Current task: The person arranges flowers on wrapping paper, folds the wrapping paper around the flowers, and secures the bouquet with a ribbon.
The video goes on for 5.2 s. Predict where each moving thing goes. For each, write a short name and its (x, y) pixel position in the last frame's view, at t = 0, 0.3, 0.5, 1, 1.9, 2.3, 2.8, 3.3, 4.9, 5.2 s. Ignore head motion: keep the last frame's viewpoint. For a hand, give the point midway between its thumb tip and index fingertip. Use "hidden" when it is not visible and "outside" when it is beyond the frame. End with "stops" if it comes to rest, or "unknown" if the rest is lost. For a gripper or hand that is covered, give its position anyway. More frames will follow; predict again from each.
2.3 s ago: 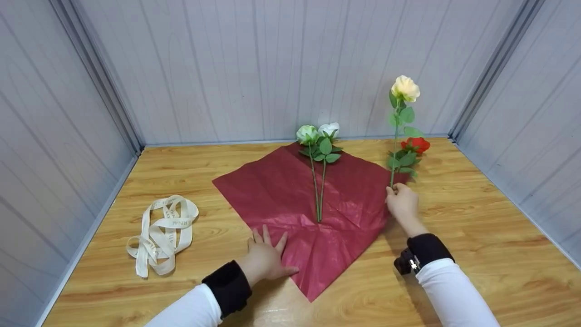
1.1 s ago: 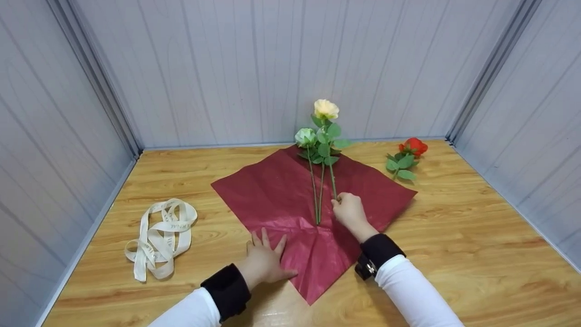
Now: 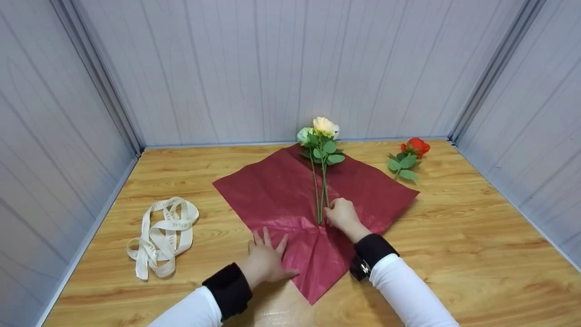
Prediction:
right hand: (323, 211) (323, 213) (324, 214) (325, 222) (323, 220) (323, 222) (333, 214) (374, 201) unknown

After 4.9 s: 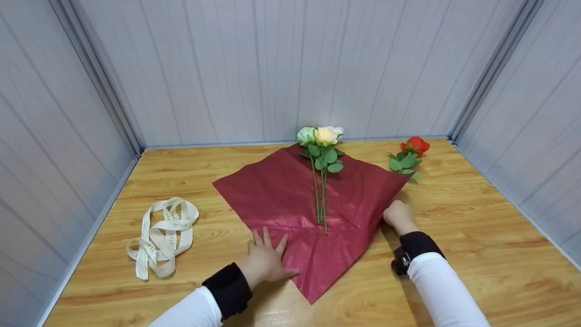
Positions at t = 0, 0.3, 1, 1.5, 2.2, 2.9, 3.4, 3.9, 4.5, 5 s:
red rose: hidden (406, 162) (412, 138) (416, 102) (362, 132) (343, 155) (342, 163) stops

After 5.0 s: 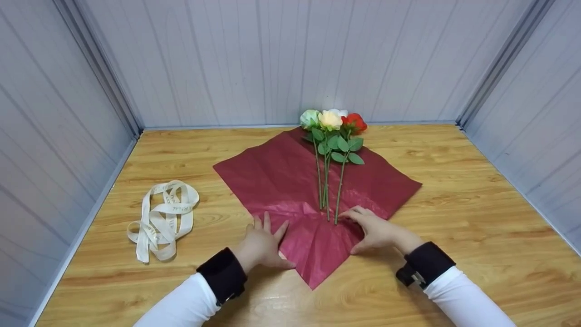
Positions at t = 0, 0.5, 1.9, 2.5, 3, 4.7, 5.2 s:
left hand: (289, 241) (287, 241) (292, 228) (281, 213) (285, 208) (320, 233) (319, 236)
right hand: (340, 233) (342, 236) (338, 226) (352, 217) (367, 213) (366, 213) (318, 234)

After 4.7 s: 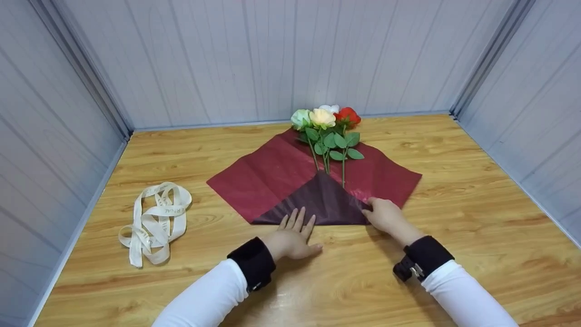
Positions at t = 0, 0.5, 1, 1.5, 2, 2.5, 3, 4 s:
left hand: (316, 230) (315, 233) (310, 236) (305, 236) (305, 235) (304, 236) (298, 234) (265, 224)
right hand: (362, 208) (314, 230) (336, 232) (349, 231) (364, 239) (334, 213) (329, 211) unknown

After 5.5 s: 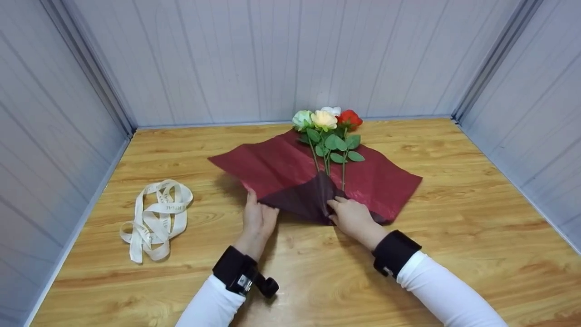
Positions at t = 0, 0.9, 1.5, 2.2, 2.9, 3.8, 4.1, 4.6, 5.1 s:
burgundy wrapping paper: (318, 179) (342, 173) (351, 168) (349, 174) stops
left hand: (248, 182) (308, 151) (337, 167) (328, 221) (335, 231) (336, 226) (341, 224) stops
right hand: (324, 208) (318, 219) (328, 221) (330, 224) (326, 198) (353, 199) (355, 204) (358, 204) (365, 199)

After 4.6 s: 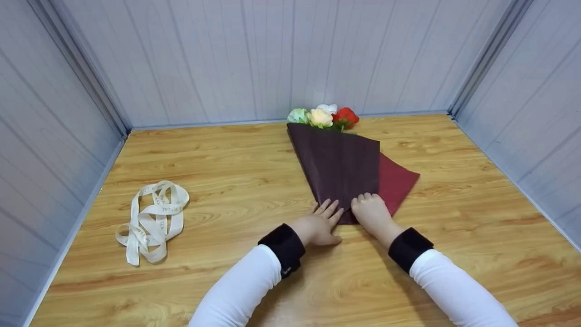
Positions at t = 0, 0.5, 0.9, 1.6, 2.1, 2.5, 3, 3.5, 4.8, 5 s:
peach rose: (320, 119) (320, 119) (320, 119) (318, 122) (313, 131) (310, 136) (310, 137) (305, 139) (296, 145) (296, 145)
red rose: (345, 119) (345, 119) (345, 119) (346, 124) (341, 131) (337, 136) (339, 136) (332, 138) (324, 141) (324, 141)
burgundy wrapping paper: (346, 172) (346, 172) (345, 172) (345, 177) (343, 189) (341, 196) (342, 197) (337, 200) (333, 207) (333, 207)
left hand: (340, 223) (341, 224) (340, 226) (341, 235) (339, 256) (335, 262) (323, 221) (332, 206) (307, 193) (298, 188)
right hand: (356, 202) (362, 196) (351, 189) (330, 200) (324, 212) (319, 213) (319, 220) (315, 227) unknown

